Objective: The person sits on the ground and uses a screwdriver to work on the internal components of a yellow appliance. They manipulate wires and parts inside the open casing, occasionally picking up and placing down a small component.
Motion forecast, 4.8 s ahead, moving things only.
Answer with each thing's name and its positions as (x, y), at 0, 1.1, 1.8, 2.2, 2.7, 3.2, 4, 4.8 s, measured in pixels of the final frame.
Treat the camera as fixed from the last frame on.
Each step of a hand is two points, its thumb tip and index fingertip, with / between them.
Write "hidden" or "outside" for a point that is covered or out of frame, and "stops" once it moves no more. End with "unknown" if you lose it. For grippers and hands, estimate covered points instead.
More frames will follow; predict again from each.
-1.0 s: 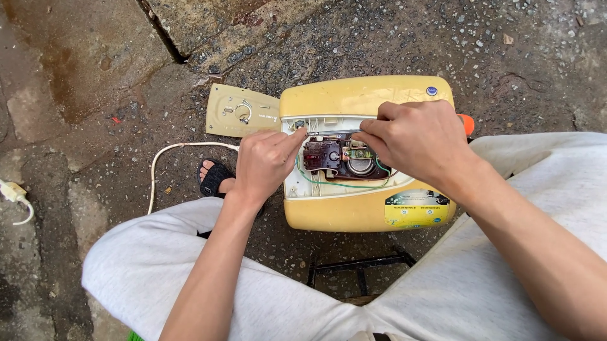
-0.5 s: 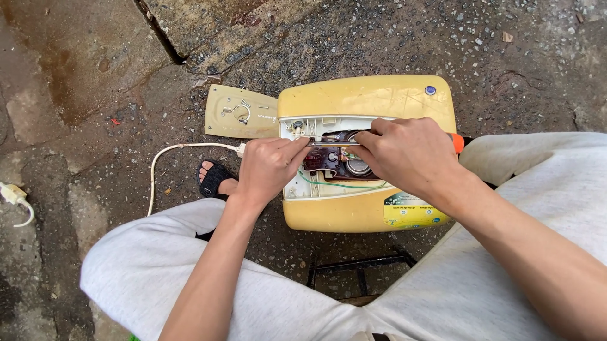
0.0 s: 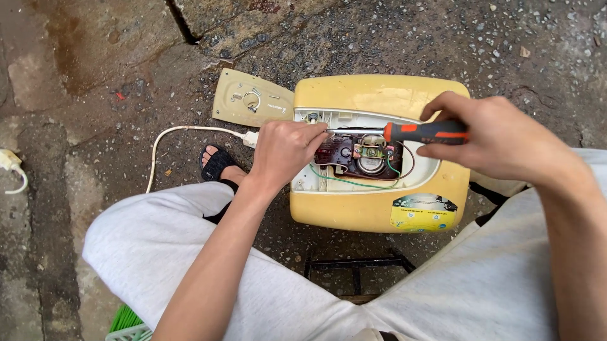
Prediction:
orange and black screwdriver: (398, 133) (377, 116) (370, 117) (344, 113) (328, 103) (340, 102) (333, 114) (328, 122)
left hand: (320, 131)/(323, 127) (314, 142)/(309, 149) (314, 142)/(314, 151) (315, 142)/(315, 148) (313, 145)/(308, 153) (311, 128)/(301, 123) (332, 138)/(331, 112) (330, 144)/(335, 124)
right hand: (430, 150)/(432, 121) (403, 129)/(402, 108) (398, 133)/(389, 109) (367, 124)/(368, 110) (323, 100)/(347, 78) (312, 89)/(363, 93) (323, 123)/(339, 108) (334, 131)/(325, 105)

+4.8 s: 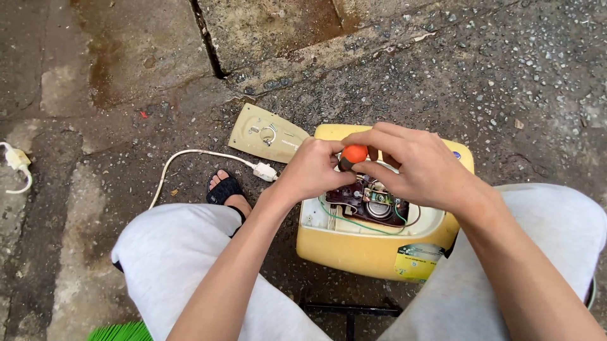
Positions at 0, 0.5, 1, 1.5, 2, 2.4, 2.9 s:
orange and black screwdriver: (352, 156) (352, 154) (351, 144) (352, 143) (354, 145) (364, 149) (359, 147)
left hand: (349, 176)/(355, 159) (348, 174)/(350, 159) (342, 170)/(346, 158) (340, 163)/(344, 156) (344, 167)/(348, 159) (353, 168)/(351, 163) (347, 167)/(347, 163)
right hand: (360, 166)/(355, 142) (341, 159)/(366, 151) (340, 149)/(363, 141) (333, 147)/(373, 136) (329, 149)/(376, 133) (341, 144)/(386, 144) (336, 146)/(382, 142)

